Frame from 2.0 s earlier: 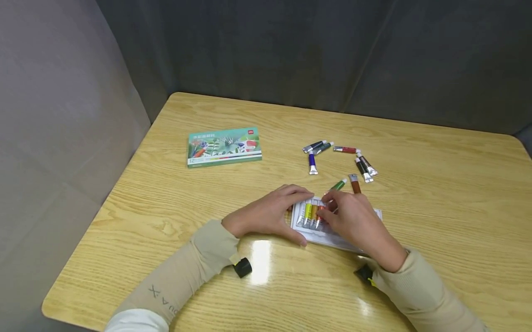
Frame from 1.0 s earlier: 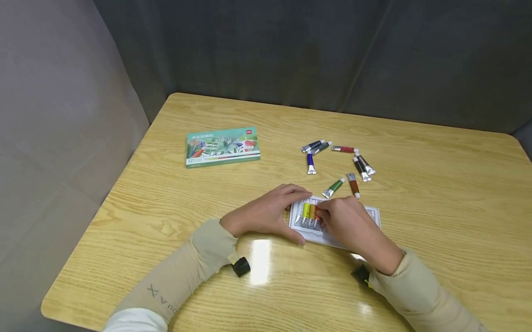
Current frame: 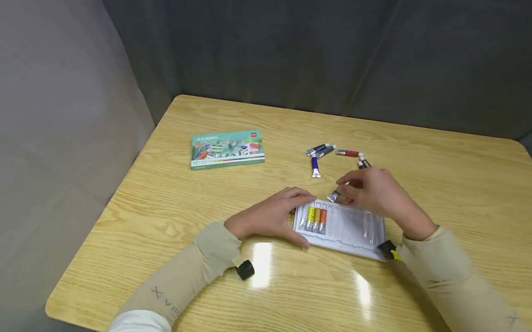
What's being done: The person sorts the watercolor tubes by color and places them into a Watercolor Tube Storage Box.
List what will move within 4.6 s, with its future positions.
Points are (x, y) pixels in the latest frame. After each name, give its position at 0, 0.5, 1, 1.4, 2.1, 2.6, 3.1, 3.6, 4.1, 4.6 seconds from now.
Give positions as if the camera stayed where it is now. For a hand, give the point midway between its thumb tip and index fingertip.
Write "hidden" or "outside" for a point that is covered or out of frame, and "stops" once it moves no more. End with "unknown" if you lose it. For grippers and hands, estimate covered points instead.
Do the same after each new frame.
crimson paint tube: (349, 153) (349, 153) (347, 152) (346, 154) (350, 151) (347, 151) (345, 165) (339, 187) (334, 207) (330, 218)
right hand: (343, 188) (357, 152) (356, 154) (353, 153) (353, 148) (347, 147) (346, 159) (340, 183) (337, 201) (335, 210)

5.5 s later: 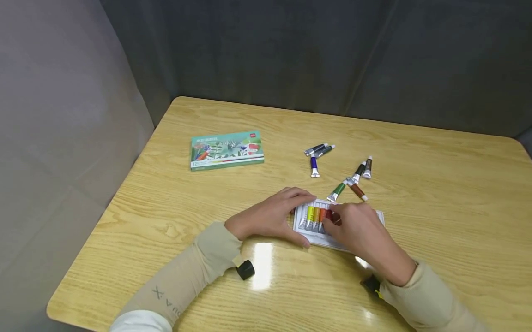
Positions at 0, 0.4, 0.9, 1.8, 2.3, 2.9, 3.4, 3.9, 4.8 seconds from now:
right hand: (333, 216) (331, 216) (330, 216) (330, 214) (329, 211) (333, 177) (318, 168) (323, 162) (327, 161)

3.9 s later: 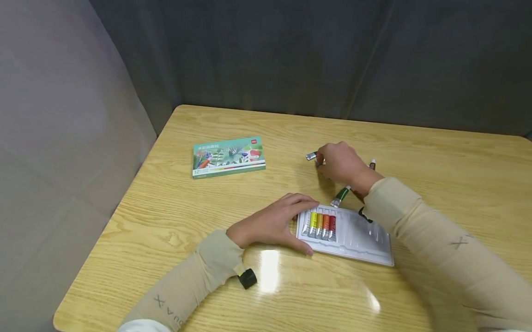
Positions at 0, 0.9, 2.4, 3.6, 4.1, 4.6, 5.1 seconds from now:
violet-blue paint tube: (318, 165) (323, 165) (343, 181) (340, 220) (340, 223) stops
right hand: (325, 167) (329, 166) (345, 179) (344, 215) (343, 217) stops

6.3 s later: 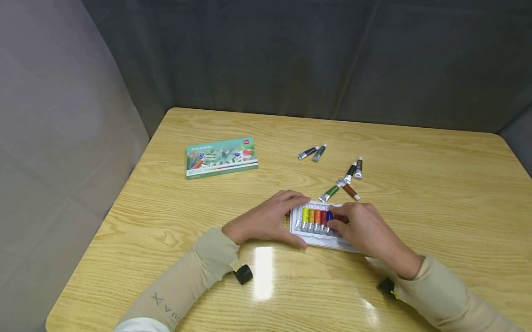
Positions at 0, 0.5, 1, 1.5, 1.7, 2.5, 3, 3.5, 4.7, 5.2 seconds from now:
right hand: (334, 214) (335, 214) (334, 214) (335, 213) (335, 212) (331, 172) (322, 159) (319, 151) (314, 148) (312, 155)

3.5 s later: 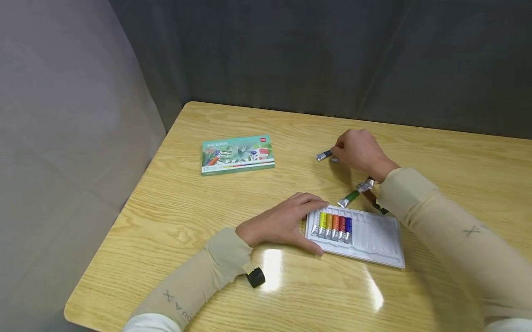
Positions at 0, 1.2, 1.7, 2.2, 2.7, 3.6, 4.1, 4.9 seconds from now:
dark navy paint tube: (327, 154) hidden (330, 154) (331, 162) (340, 169) (348, 195) (356, 217) (357, 225)
right hand: (339, 152) (334, 149) (332, 157) (331, 163) (338, 167) (346, 188) (356, 204) (360, 216)

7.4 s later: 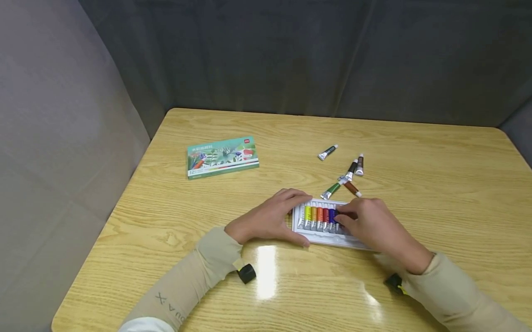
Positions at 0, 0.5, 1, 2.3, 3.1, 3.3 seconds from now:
right hand: (341, 211) (344, 211) (344, 211) (351, 195) (366, 174) (364, 173)

